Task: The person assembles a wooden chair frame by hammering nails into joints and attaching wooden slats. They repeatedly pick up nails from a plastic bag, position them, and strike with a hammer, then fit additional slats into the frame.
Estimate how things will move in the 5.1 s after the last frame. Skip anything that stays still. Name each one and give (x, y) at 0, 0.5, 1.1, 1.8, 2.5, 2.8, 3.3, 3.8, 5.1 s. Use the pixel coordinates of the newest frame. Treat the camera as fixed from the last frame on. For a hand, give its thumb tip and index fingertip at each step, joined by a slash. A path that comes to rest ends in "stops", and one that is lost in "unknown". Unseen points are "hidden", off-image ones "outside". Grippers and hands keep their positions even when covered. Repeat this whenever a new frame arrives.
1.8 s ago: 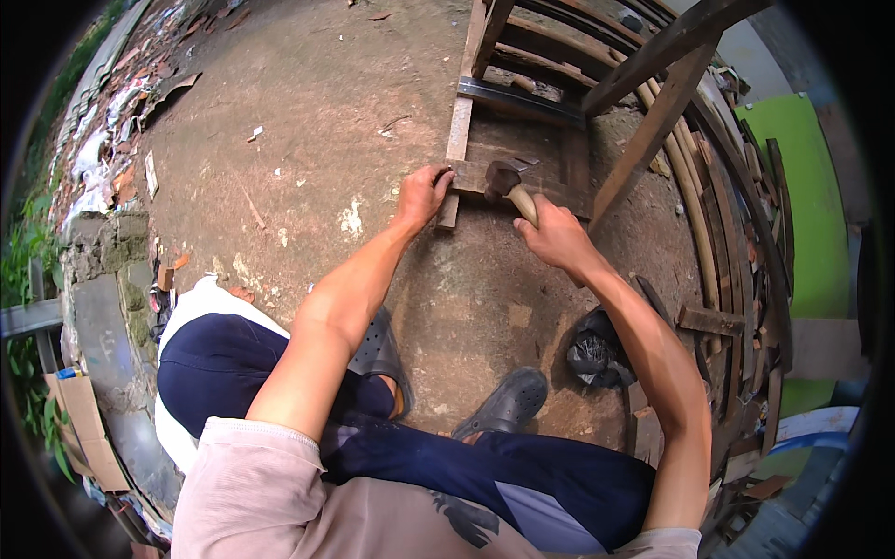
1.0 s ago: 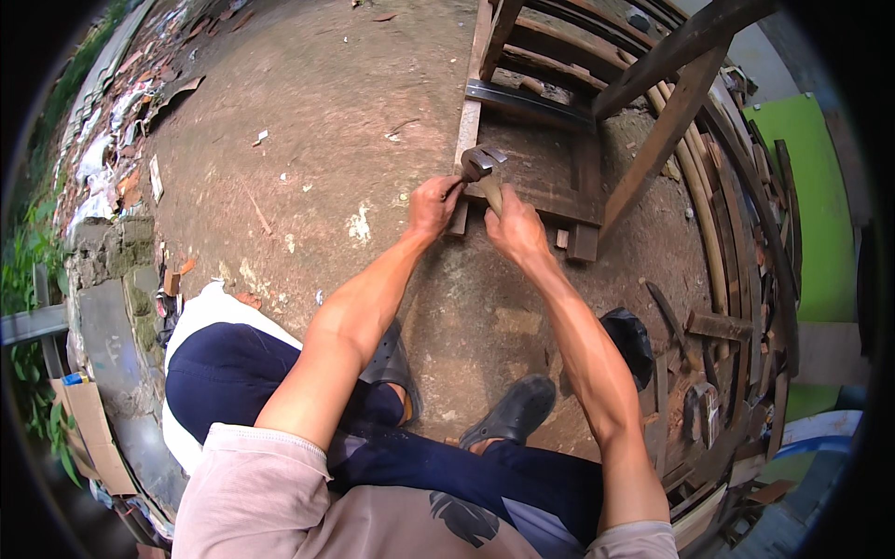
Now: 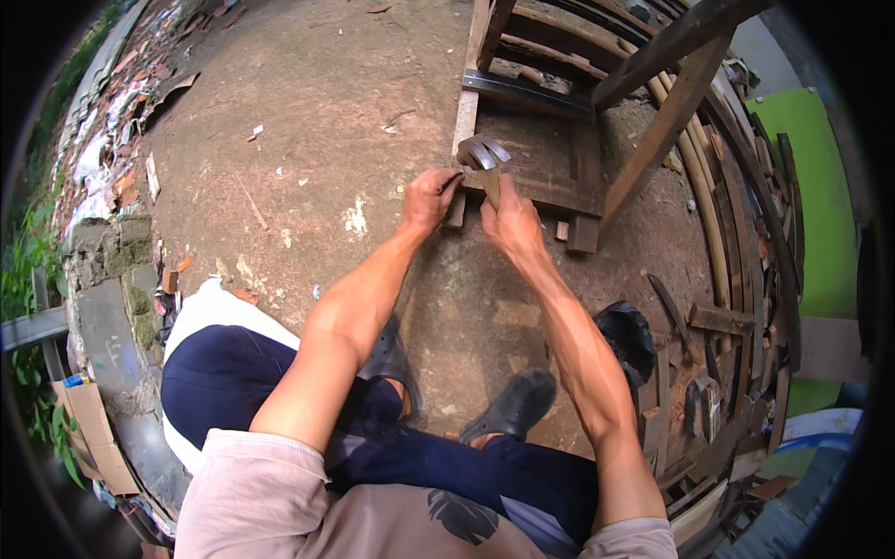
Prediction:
claw hammer with wooden handle: (488, 175) (488, 173) (505, 176) (514, 163) (500, 169) (489, 185) (481, 160) (518, 177) (493, 179)
left hand: (459, 178)/(456, 172) (460, 179)/(457, 172) (428, 166)/(437, 171) (444, 210)/(439, 208) stops
right hand: (490, 204)/(500, 185) (490, 202)/(501, 185) (494, 199)/(506, 182) (496, 190)/(511, 165) (498, 190)/(508, 174) (493, 205)/(503, 186) (488, 194)/(494, 175) (492, 192)/(499, 173) (481, 208)/(491, 195)

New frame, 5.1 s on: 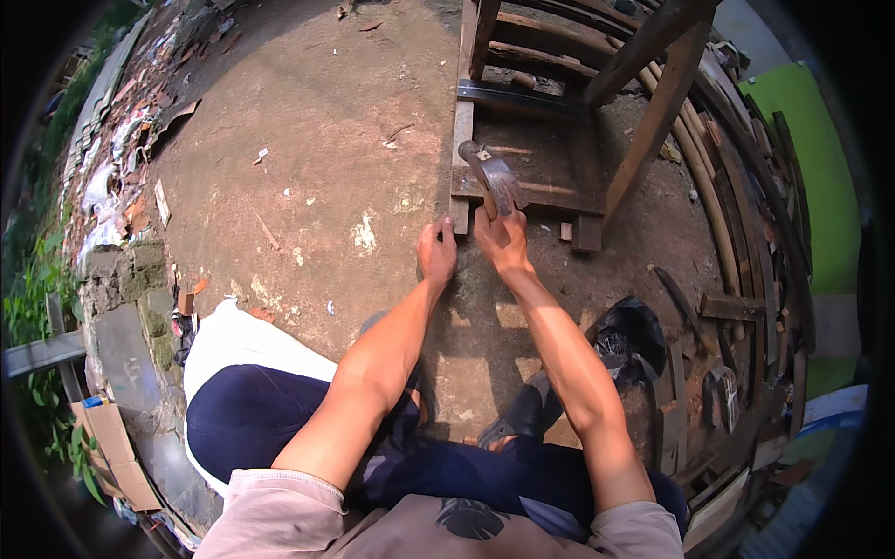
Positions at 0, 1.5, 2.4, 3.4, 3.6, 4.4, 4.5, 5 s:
claw hammer with wooden handle: (492, 186) (483, 185) (668, 283) (640, 375) (630, 394) (631, 393) (632, 389) (628, 413)
small metal nail: hidden hidden hidden hidden hidden (602, 318) (606, 316) (621, 349)
left hand: (448, 219)/(447, 217) (450, 219)/(446, 219) (587, 296)/(584, 292) (601, 326)/(601, 318) (599, 331)/(605, 323) (603, 320)/(602, 316) (609, 317)/(608, 315) (628, 344)/(627, 350)
right hand: (483, 215)/(492, 201) (484, 204)/(490, 187) (670, 313)/(673, 302) (648, 395)/(650, 390) (642, 414)/(642, 411) (642, 417)/(642, 411) (644, 413)/(644, 407) (647, 446)/(649, 435)

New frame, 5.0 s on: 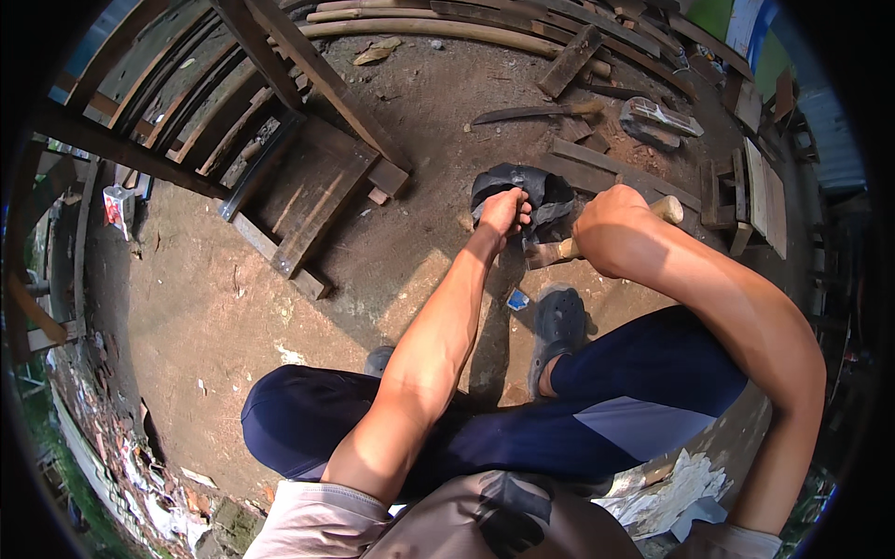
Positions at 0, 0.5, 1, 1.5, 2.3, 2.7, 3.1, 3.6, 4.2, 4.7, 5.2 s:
claw hammer with wooden handle: (562, 250) (387, 140) (365, 176) (327, 199) (321, 201) (277, 241) (284, 237) (287, 240) (286, 235) (304, 230) (286, 235)
small metal nail: (523, 204) (508, 232) (380, 228) (269, 262) (277, 254) (279, 257) (279, 254) (282, 256) stops
left hand: (522, 194)/(529, 198) (495, 216)/(504, 223) (381, 222)/(380, 225) (271, 258)/(269, 262) (279, 255)/(273, 254) (283, 256)/(278, 255) (283, 255)/(278, 254) (286, 256)/(279, 254) (304, 255)/(280, 264) (301, 260)/(279, 265) (298, 264)/(278, 264)
right hand: (611, 252)/(605, 241) (446, 132)/(438, 128) (390, 180)/(386, 170) (344, 211)/(338, 196) (330, 220)/(339, 208) (294, 252)/(295, 234) (303, 249)/(300, 230) (306, 250)/(306, 232) (301, 248)/(300, 231) (306, 252)/(313, 249) (295, 250)/(297, 234)

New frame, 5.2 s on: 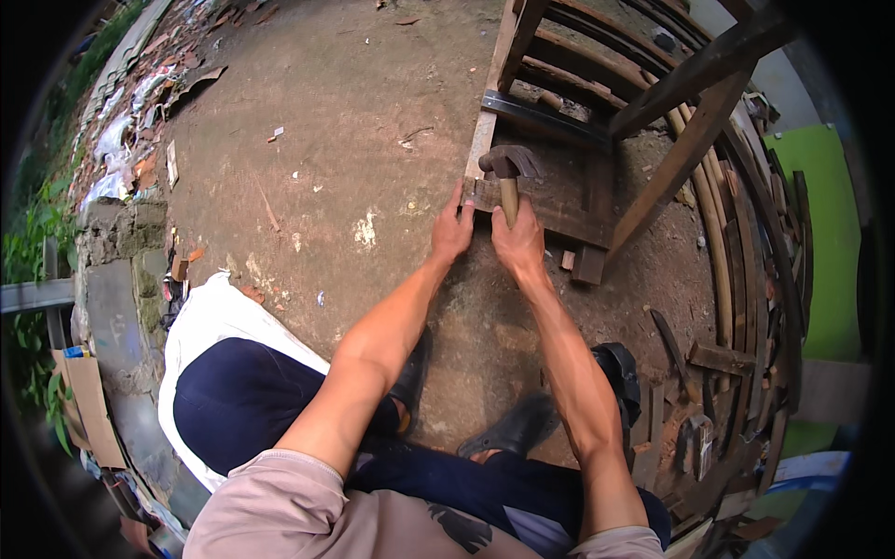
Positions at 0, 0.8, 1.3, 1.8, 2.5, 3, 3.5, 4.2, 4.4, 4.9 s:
claw hammer with wooden handle: (509, 189) (502, 198) (510, 159) (500, 184) (500, 190) (509, 179) (515, 177) (515, 184) (543, 134) (537, 137)
left hand: (471, 202)/(459, 178) (463, 196)/(463, 188) (479, 192)/(474, 174) (480, 195)/(479, 176) (475, 202)/(467, 181) (479, 234)/(455, 202) (479, 239)/(455, 204) (478, 242)/(453, 207) stops
right hand: (500, 207)/(513, 198) (503, 223)/(516, 209) (508, 190)/(521, 172) (501, 210)/(513, 196) (501, 216)/(512, 202) (499, 205)/(516, 185) (502, 201)/(514, 185) (512, 210)/(525, 190) (523, 157)/(531, 150) (522, 164)/(528, 153)

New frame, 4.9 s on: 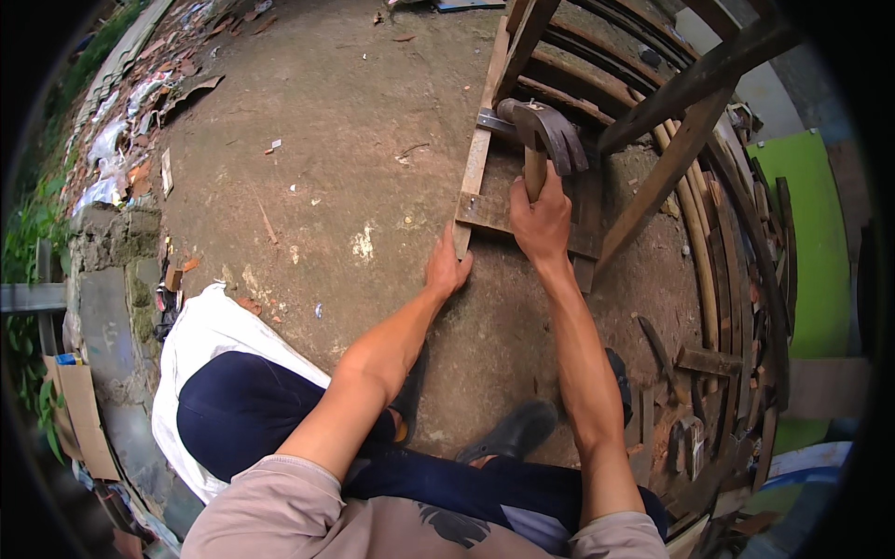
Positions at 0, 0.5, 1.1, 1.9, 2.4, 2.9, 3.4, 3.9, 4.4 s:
claw hammer with wooden handle: (537, 155) (521, 180) (498, 197) (504, 202) (486, 209) (508, 185) (501, 208) (491, 208) (516, 267)
left hand: (470, 256)/(445, 223) (472, 255)/(449, 222) (472, 254)/(448, 221) (475, 255)/(451, 221) (476, 256)/(451, 224) (473, 252)/(448, 221) (473, 250)/(448, 221) (473, 250)/(448, 221) (485, 201)/(467, 175)
right hand: (522, 181)/(528, 170) (502, 204)/(518, 185) (499, 223)/(511, 213) (495, 227)/(508, 210) (491, 239)/(501, 228) (498, 217)/(510, 205) (495, 234)/(507, 219) (495, 236)/(504, 225) (508, 283)/(514, 278)

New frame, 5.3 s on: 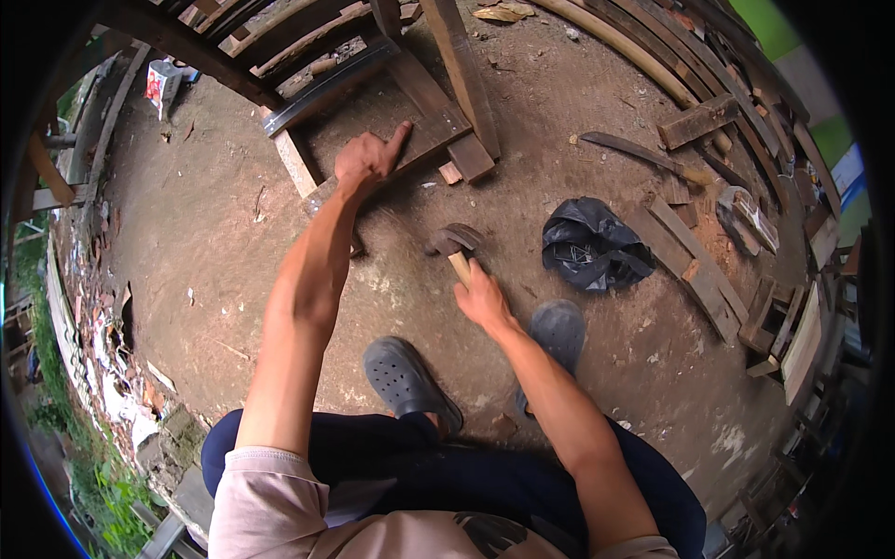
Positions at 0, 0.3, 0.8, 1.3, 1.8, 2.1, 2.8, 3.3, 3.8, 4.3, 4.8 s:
claw hammer with wooden handle: (460, 261) (455, 257) (467, 253) (474, 248) (470, 246) (470, 244) (474, 251) (474, 282) (475, 322) stops
left hand: (410, 132)/(390, 145) (398, 125)/(364, 157) (423, 160)/(383, 141) (416, 171)/(379, 143) (418, 170)/(382, 147) (414, 171)/(382, 142) (413, 166)/(368, 136) (420, 174)/(369, 138) (365, 181)/(332, 178) (159, 73)/(165, 79) unknown
right hand: (458, 285)/(472, 261) (454, 280)/(467, 261) (467, 272)/(483, 256) (490, 273)/(498, 266) (485, 269)/(492, 264) (488, 267)/(495, 261) (486, 268)/(497, 260) (470, 301)/(482, 285) (415, 272)/(417, 258) (201, 72)/(241, 81) unknown

